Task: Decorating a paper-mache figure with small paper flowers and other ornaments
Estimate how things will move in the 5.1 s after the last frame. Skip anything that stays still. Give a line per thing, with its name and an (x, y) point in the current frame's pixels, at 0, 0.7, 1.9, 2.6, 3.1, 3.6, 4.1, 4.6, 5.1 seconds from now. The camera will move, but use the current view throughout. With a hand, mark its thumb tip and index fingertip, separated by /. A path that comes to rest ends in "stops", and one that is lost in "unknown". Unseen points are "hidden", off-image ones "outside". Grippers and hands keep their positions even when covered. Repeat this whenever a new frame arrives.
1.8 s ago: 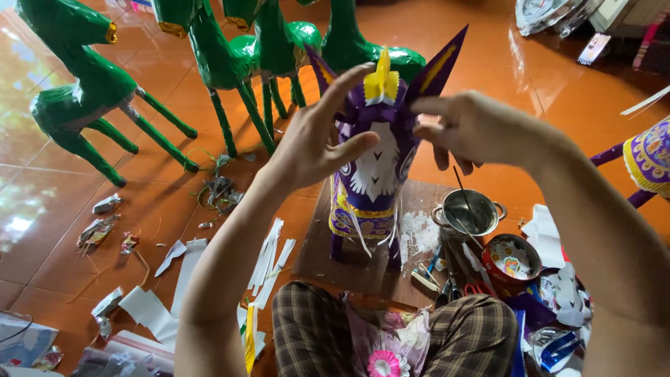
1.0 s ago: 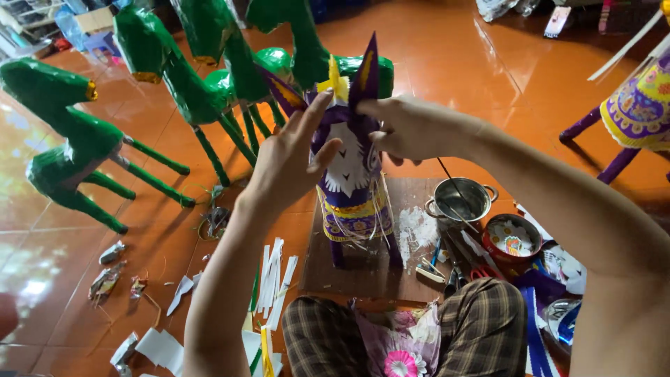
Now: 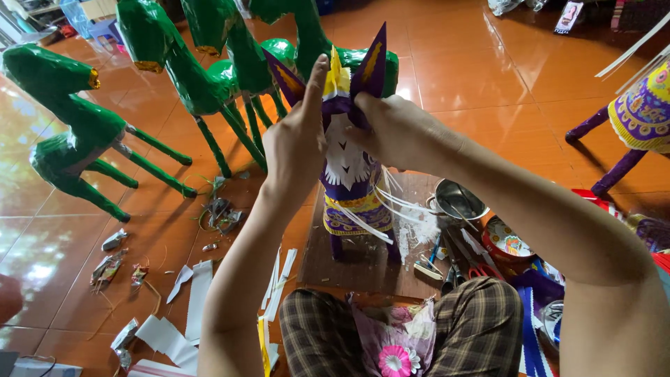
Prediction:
pink paper flower: (394, 361) (394, 361) (394, 361) (394, 361) (394, 361) (394, 361) (394, 361) (393, 376) (378, 359)
left hand: (311, 118)/(316, 61) (347, 70)/(355, 15) (348, 317)/(350, 311) (345, 327)/(347, 327) (346, 337)/(347, 334) (347, 333)/(348, 332) (379, 350)/(380, 345) outside outside
right hand: (353, 133)/(366, 123) (360, 125)/(362, 111) (416, 292)/(416, 299) (481, 274)/(477, 279) outside outside (508, 375)/(508, 375) (410, 357)/(409, 352) outside

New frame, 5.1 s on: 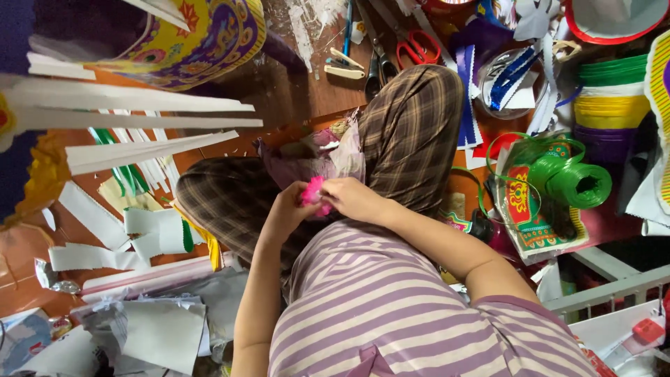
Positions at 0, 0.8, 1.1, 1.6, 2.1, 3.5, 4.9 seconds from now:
pink paper flower: (315, 195) (348, 119) (339, 114) (293, 133) (279, 138) (262, 138) (268, 149)
wooden glue stick: outside outside outside outside outside (323, 158) outside
left hand: (322, 208)/(314, 191) (325, 84)/(327, 68) (339, 113)/(336, 105) (295, 142)/(292, 128) (272, 143)/(276, 135) (258, 141)/(270, 132) (274, 145)/(279, 137)
right hand: (324, 200)/(325, 198) (357, 117)/(353, 116) (358, 115)/(353, 113) outside (373, 17)/(364, 17) (350, 183)/(341, 174) (333, 98)/(333, 101)

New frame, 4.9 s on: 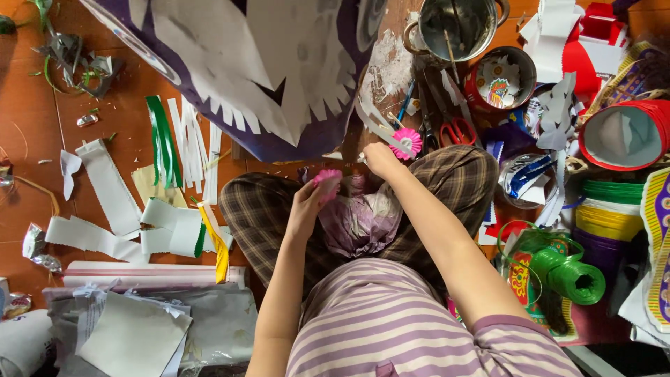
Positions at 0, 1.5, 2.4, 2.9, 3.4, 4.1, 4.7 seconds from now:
pink paper flower: (328, 183) (362, 178) (378, 193) (374, 189) (372, 188) (371, 183) (396, 167)
small white paper flower: (363, 157) (375, 166) stops
small white paper flower: hidden (404, 141) (380, 169) (394, 157) (407, 146) (418, 121) (427, 101)
left hand: (330, 181)/(333, 176) (357, 177)/(364, 173) (369, 201)/(388, 198) (367, 193)/(378, 188) (365, 190)/(374, 185) (363, 195)/(381, 184) (384, 175)/(399, 157)
right hand: (370, 158)/(369, 160) (408, 151)/(410, 142) (383, 174)/(390, 174) (385, 186)/(383, 183) (414, 152)/(417, 142) (421, 143)/(431, 132) (403, 169)/(399, 162)

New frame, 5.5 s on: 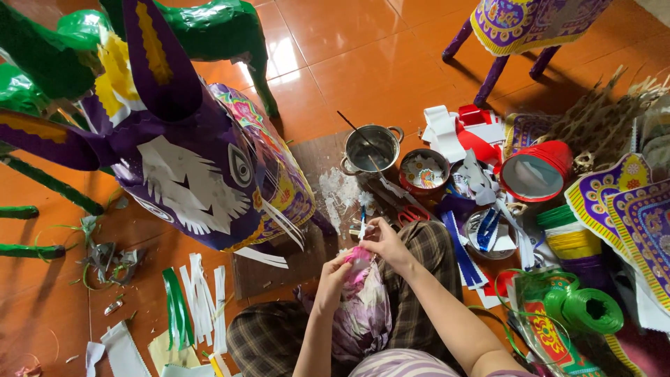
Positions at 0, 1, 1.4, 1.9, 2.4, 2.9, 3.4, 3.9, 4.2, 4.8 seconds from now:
pink paper flower: (357, 259) (337, 263) (362, 272) (367, 268) (348, 252) (349, 253) (349, 252) (347, 247) (352, 242) (329, 274)
wooden glue stick: (377, 170) (377, 170) (377, 170) (377, 170) (377, 170) (377, 170) (377, 170) (377, 170) (377, 170) (388, 160)
layered white paper flower: (362, 229) (372, 225) (363, 238) (363, 238) (348, 264) hidden hidden hidden hidden hidden
left hand: (351, 264)/(359, 251) (334, 273)/(339, 256) (356, 280)/(368, 268) (364, 279)/(375, 266) (340, 257)/(344, 249) (341, 254)/(348, 252) (346, 255)/(350, 253) (354, 258)/(351, 249) (349, 252)/(345, 242) (322, 277)/(326, 272)
right hand: (360, 245)/(364, 228) (376, 222)/(380, 223) (380, 228)/(373, 230) (364, 241)/(364, 232) (349, 267)/(352, 261) (341, 258)/(351, 233) (345, 257)/(348, 243) (350, 256)/(351, 243) (355, 243)/(356, 242) (388, 178)/(393, 163)

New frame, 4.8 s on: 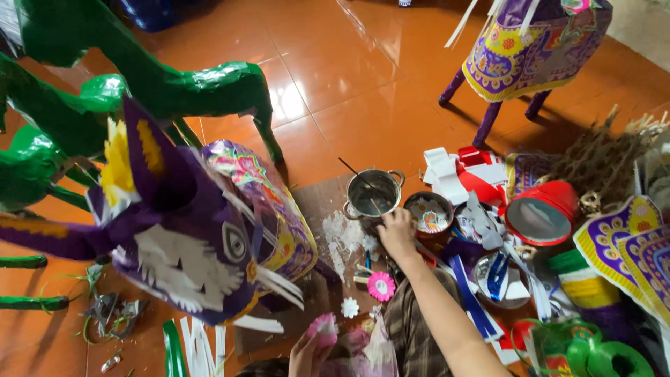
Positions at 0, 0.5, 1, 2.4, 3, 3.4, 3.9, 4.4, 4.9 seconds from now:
pink paper flower: (322, 329) (322, 331) (306, 325) (322, 320) (352, 357) (291, 367) (64, 330) (68, 313) (122, 256)
wooden glue stick: (378, 210) (372, 214) (352, 288) (374, 229) stops
left hand: (315, 333)/(319, 325) (312, 339)/(318, 333) (300, 328)/(303, 315) (311, 329)/(314, 322) (342, 340)/(357, 338) outside (92, 309)/outside (139, 233)/(40, 194) (129, 221)/(75, 179)
right hand: (379, 227)/(383, 212) (380, 227)/(378, 221) (395, 314)/(386, 309) (399, 314)/(394, 305) (365, 351)/(352, 349) (315, 328)/(307, 322) (139, 229)/(159, 237) (152, 217)/(198, 130) (162, 203)/(181, 112)

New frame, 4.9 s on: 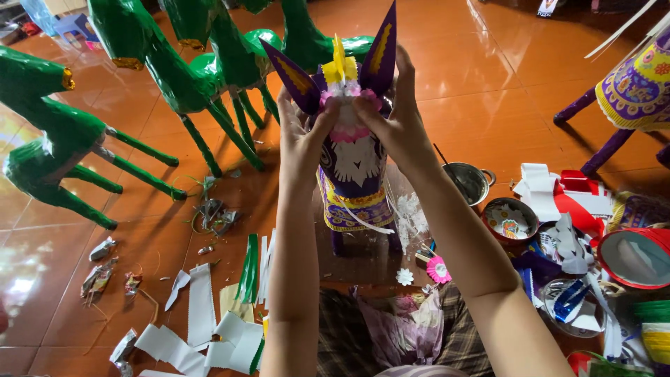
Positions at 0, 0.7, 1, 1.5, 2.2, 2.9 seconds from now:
purple paper-mache horse: (354, 168) (354, 168) (354, 168) (303, 202) (303, 161) (440, 70)
pink paper flower: (349, 113) (343, 126) (343, 126) (343, 126) (343, 126) hidden
left hand: (333, 109)/(303, 78) (337, 140)/(284, 87) (284, 162)/(252, 128) (321, 205)/(315, 187) (336, 201)/(324, 183) (391, 264)/(386, 270)
right hand: (353, 105)/(392, 44) (359, 162)/(352, 127) (419, 169)/(408, 148) (395, 271)/(390, 245) (385, 242)/(382, 224) (452, 129)/(457, 117)

